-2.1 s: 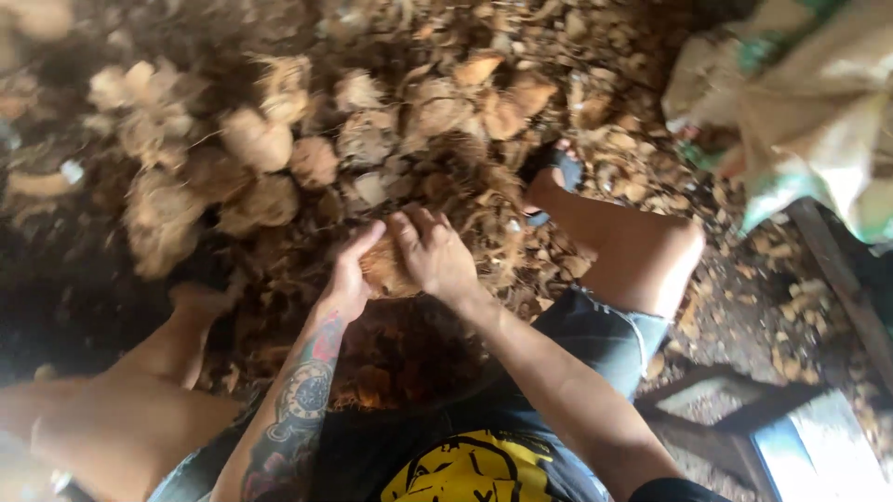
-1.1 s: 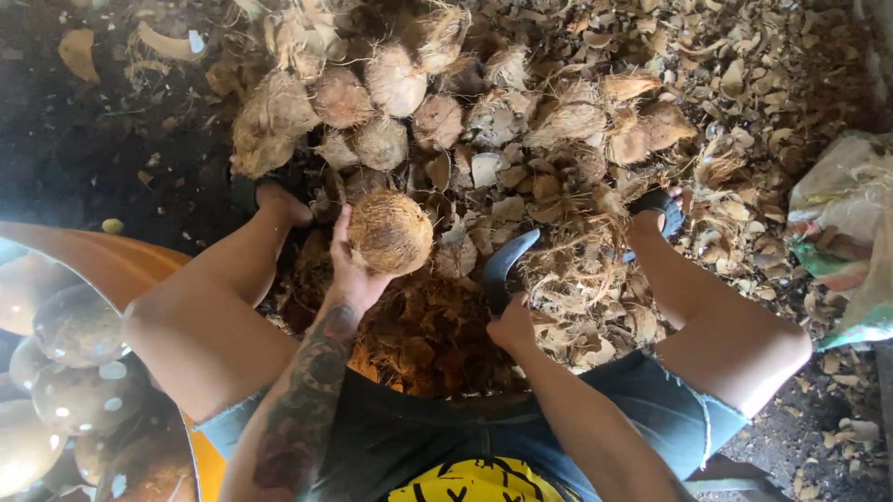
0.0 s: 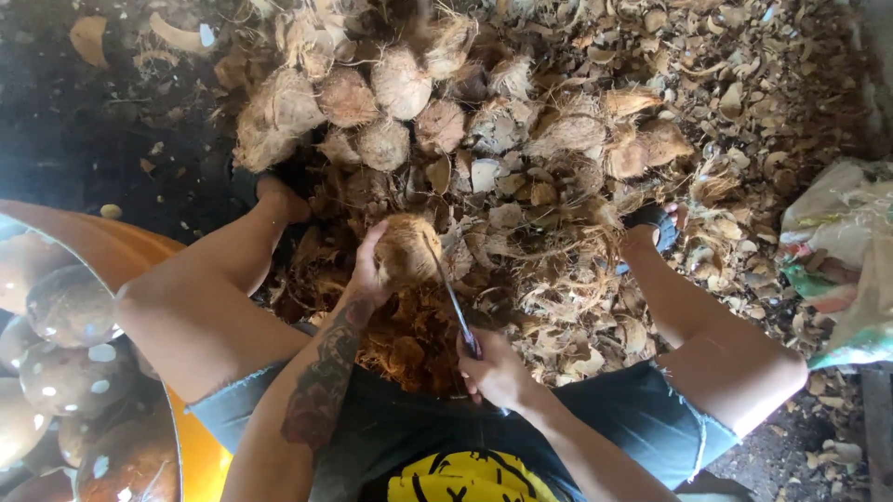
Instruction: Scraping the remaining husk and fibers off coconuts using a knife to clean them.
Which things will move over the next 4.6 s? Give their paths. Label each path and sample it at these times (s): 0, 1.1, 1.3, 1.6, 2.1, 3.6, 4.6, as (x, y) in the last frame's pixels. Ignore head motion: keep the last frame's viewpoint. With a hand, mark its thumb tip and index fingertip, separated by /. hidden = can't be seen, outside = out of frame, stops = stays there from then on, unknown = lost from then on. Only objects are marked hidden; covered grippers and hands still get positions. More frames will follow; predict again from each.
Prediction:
brown coconut: (409, 250) (415, 258) (419, 275) (421, 279) (424, 276) (421, 258) (423, 261)
curved machete knife: (452, 296) (495, 289) (609, 329) (452, 318) (461, 314) (658, 471) (658, 443)
left hand: (391, 232)/(408, 220) (370, 228)/(407, 228) (400, 232)/(422, 248) (405, 245)/(423, 251) (406, 245)/(428, 243) (397, 232)/(420, 235) (406, 248)/(423, 235)
right hand: (461, 370)/(464, 369) (492, 358)/(491, 369) (502, 397)/(499, 396) (470, 380)/(472, 388) (472, 374)/(477, 384) (507, 385)/(506, 365) (533, 372)/(539, 364)

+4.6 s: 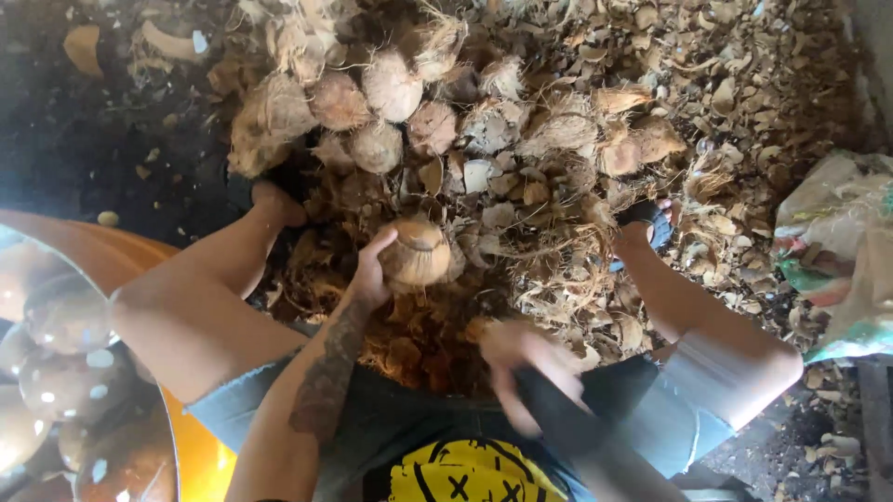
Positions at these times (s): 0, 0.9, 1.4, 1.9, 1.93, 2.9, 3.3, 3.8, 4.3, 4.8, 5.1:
curved machete knife: (649, 425) (493, 274) (480, 292) (473, 287) (475, 288) (713, 475) (516, 280) (472, 275) (477, 290) (498, 293) (735, 441)
left hand: (398, 241)/(416, 228) (376, 233)/(401, 222) (376, 221)/(406, 217) (377, 225)/(399, 215) (374, 223)/(400, 215) (391, 226)/(395, 219) (374, 217)/(401, 215) (370, 216)/(403, 217) (404, 220)/(423, 228) (373, 215)/(399, 214) (384, 219)/(401, 219)
right hand: (527, 360)/(532, 352) (497, 349)/(493, 358) (481, 360)/(479, 370) (473, 355)/(464, 351) (480, 358)/(466, 347) (499, 368)/(502, 385) (496, 358)/(500, 378) (493, 369)/(495, 376) (488, 367)/(491, 373) (482, 349)/(481, 344) (514, 369)/(520, 363)

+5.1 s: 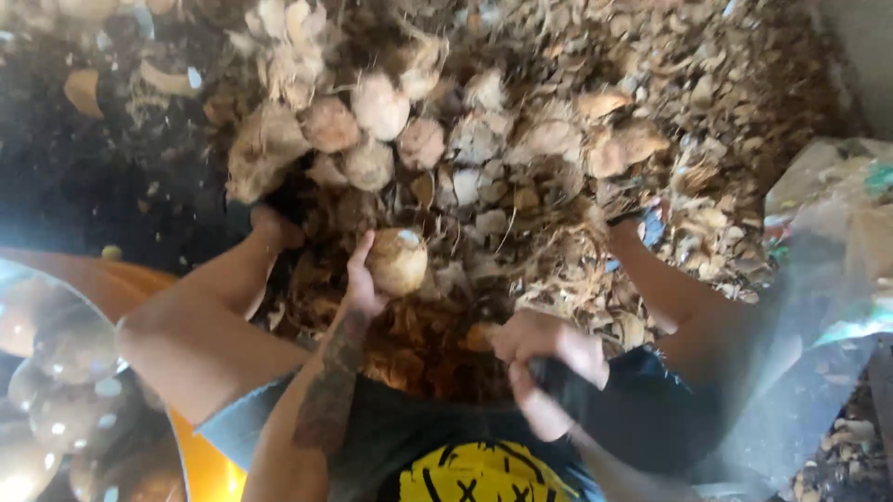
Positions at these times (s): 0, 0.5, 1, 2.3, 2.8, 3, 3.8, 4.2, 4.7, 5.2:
brown coconut: (396, 262) (405, 257) (405, 262) (414, 274) (404, 270) (402, 272) (392, 254) stops
curved machete knife: (712, 411) (613, 282) (571, 257) (543, 354) (540, 337) (482, 317) (532, 266) (476, 297) (446, 291) (575, 353)
left hand: (374, 229)/(392, 229) (372, 227)/(402, 228) (375, 250)/(387, 234) (407, 238)/(415, 246) (387, 233)/(404, 234) (382, 238)/(403, 238) (353, 231)/(391, 224) (368, 238)/(391, 217) (389, 236)/(395, 222) (365, 229)/(393, 226)
right hand: (501, 359)/(506, 354) (511, 341)/(508, 336) (523, 317)/(521, 333) (496, 357)/(496, 348) (496, 364)/(492, 356) (493, 365)/(487, 369) (502, 356)/(506, 351) (462, 344)/(471, 370) (460, 352)/(465, 346) (481, 361)/(482, 362)

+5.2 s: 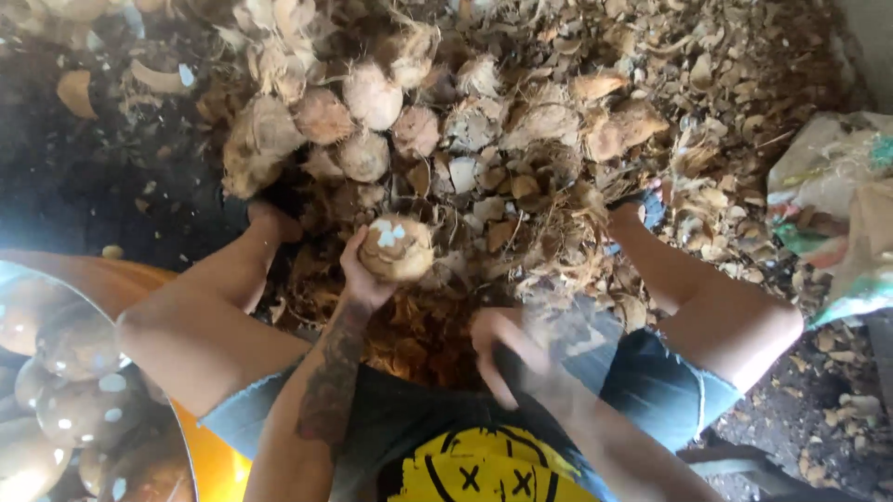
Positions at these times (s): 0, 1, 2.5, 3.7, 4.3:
brown coconut: (396, 248) (398, 255) (399, 256) (384, 253) (399, 271)
curved machete knife: (572, 342) (544, 267) (465, 299) (438, 282) (439, 287)
left hand: (361, 228)/(389, 224) (363, 231)/(385, 234) (379, 241)/(381, 234) (357, 248)/(377, 235) (394, 238)/(405, 255)
right hand: (479, 354)/(479, 355) (490, 347)/(492, 336) (457, 350)/(462, 351) (477, 330)/(471, 332) (475, 342)/(472, 344)

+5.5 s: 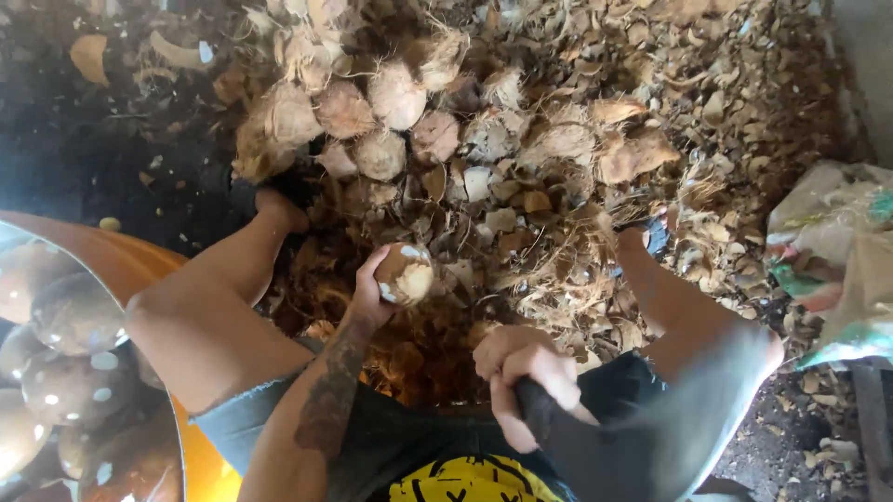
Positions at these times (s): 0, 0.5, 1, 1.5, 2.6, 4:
curved machete knife: (663, 425) (451, 315) (445, 299) (580, 371) (491, 325) (469, 329)
left hand: (383, 250)/(406, 250) (385, 249)/(414, 243) (384, 244)/(406, 236) (381, 242)/(401, 242) (385, 237)/(413, 242) (385, 235)/(402, 231)
right hand: (480, 384)/(490, 380) (461, 378)/(459, 373) (472, 368)/(460, 346) (488, 372)/(487, 370) (469, 407)/(472, 398) (463, 368)/(465, 352)

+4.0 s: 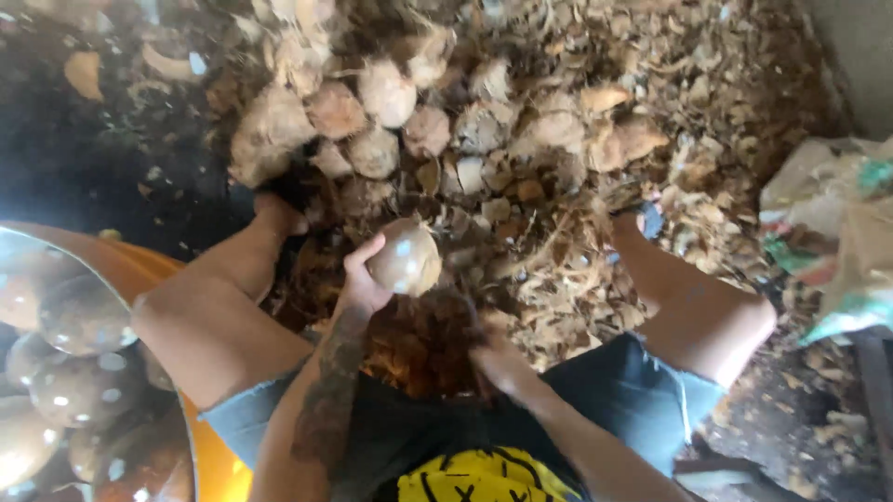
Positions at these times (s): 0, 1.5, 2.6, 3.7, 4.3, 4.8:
brown coconut: (405, 257) (411, 255) (400, 240) (395, 232) (408, 240) (432, 249)
curved machete knife: (470, 310) (706, 347) (446, 279) (529, 200) (436, 276) (475, 247)
left hand: (384, 221)/(400, 218) (386, 222)/(400, 230) (367, 214)/(396, 210) (356, 207)/(383, 212) (382, 209)/(398, 222) (408, 215)/(428, 220)
right hand: (465, 347)/(467, 333) (504, 362)/(514, 368) (459, 349)/(463, 327) (461, 290)/(471, 283) (462, 323)/(464, 318) (468, 300)/(474, 286)

